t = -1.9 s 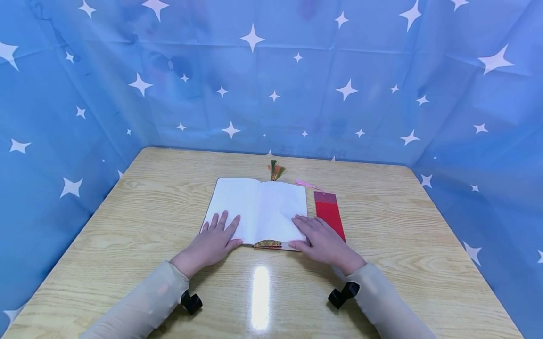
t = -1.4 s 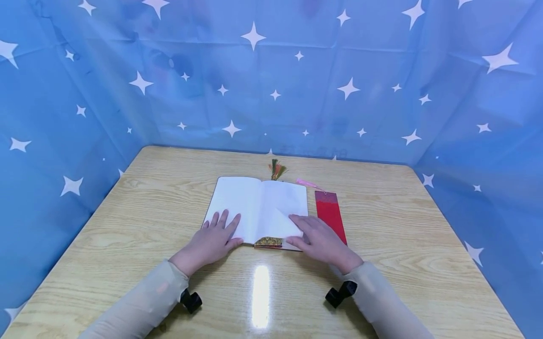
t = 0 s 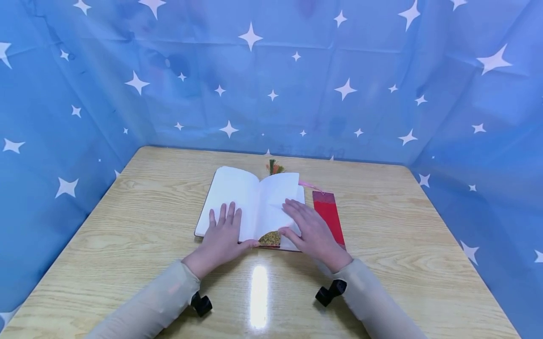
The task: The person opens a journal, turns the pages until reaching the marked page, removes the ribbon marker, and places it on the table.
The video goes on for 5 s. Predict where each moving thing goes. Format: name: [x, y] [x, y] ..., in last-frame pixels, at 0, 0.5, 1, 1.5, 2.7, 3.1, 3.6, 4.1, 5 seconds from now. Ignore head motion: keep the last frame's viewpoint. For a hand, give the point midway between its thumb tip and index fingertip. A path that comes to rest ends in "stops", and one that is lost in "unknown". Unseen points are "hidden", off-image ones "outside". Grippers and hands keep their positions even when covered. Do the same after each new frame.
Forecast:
yellow bookmark with green tassel: [270, 239] [270, 239] [270, 239] [270, 239] [270, 239] [270, 239] [270, 239] [267, 215] [268, 214]
left hand: [256, 225] [260, 222] [258, 219] [249, 215] [240, 221] [239, 225] [239, 228] stops

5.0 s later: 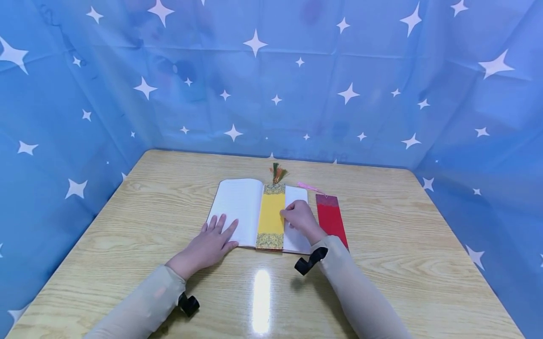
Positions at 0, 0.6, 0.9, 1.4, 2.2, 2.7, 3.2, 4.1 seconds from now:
yellow bookmark with green tassel: [272, 216] [278, 216] [280, 216] [287, 213] [307, 215] [319, 213] [333, 215] [355, 222]
right hand: [289, 216] [294, 210] [295, 210] [304, 209] [324, 210] [336, 209] [351, 211] [373, 219]

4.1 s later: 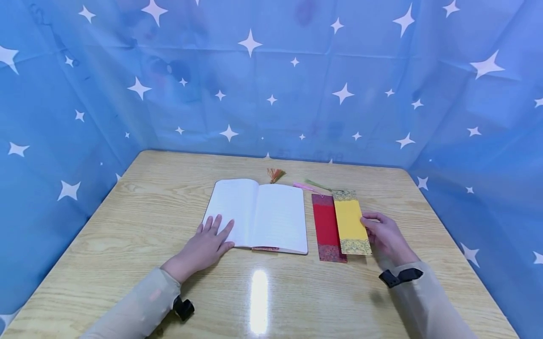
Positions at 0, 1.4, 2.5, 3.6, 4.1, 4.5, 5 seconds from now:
yellow bookmark with green tassel: [350, 221] [357, 230] stops
right hand: [368, 218] [376, 224] [330, 226] [303, 236] [301, 236] [300, 237] [295, 232]

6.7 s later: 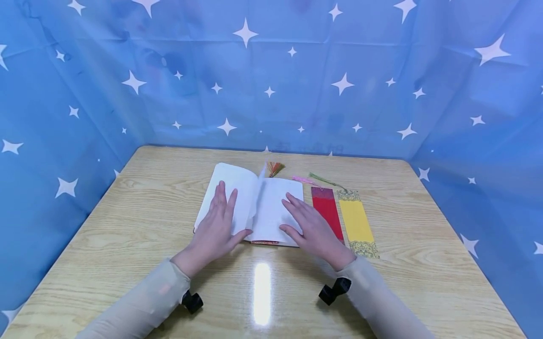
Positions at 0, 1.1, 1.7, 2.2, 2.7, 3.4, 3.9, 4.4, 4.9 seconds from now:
left hand: [249, 212] [245, 217] [245, 223] unknown
right hand: [289, 216] [296, 226] [299, 229] unknown

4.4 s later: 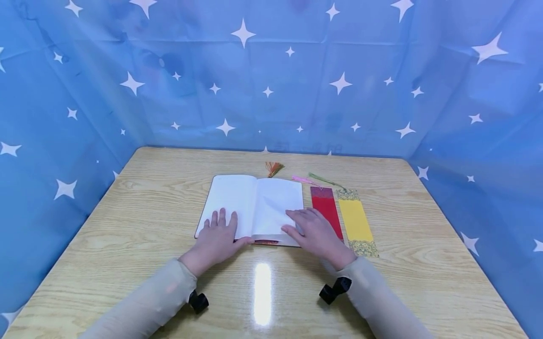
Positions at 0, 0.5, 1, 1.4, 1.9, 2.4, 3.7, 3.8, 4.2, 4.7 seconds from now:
left hand: [250, 226] [250, 226] [249, 223] [251, 218] [246, 217] [241, 215] [243, 220] stops
right hand: [290, 222] [289, 220] [292, 216] [294, 214] [296, 215] [296, 219] [299, 227] stops

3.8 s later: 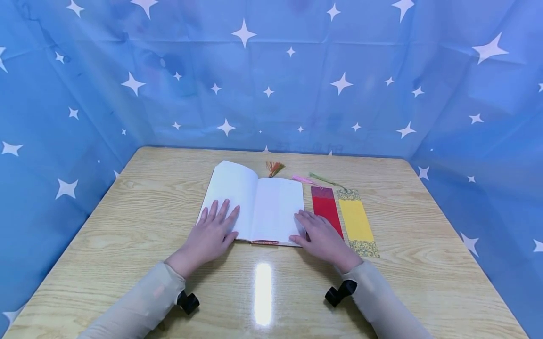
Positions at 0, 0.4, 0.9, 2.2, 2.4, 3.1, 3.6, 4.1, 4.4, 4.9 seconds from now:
right hand: [299, 228] [299, 230] [299, 230] [296, 228] [294, 227] [290, 225] [290, 223] [294, 218] stops

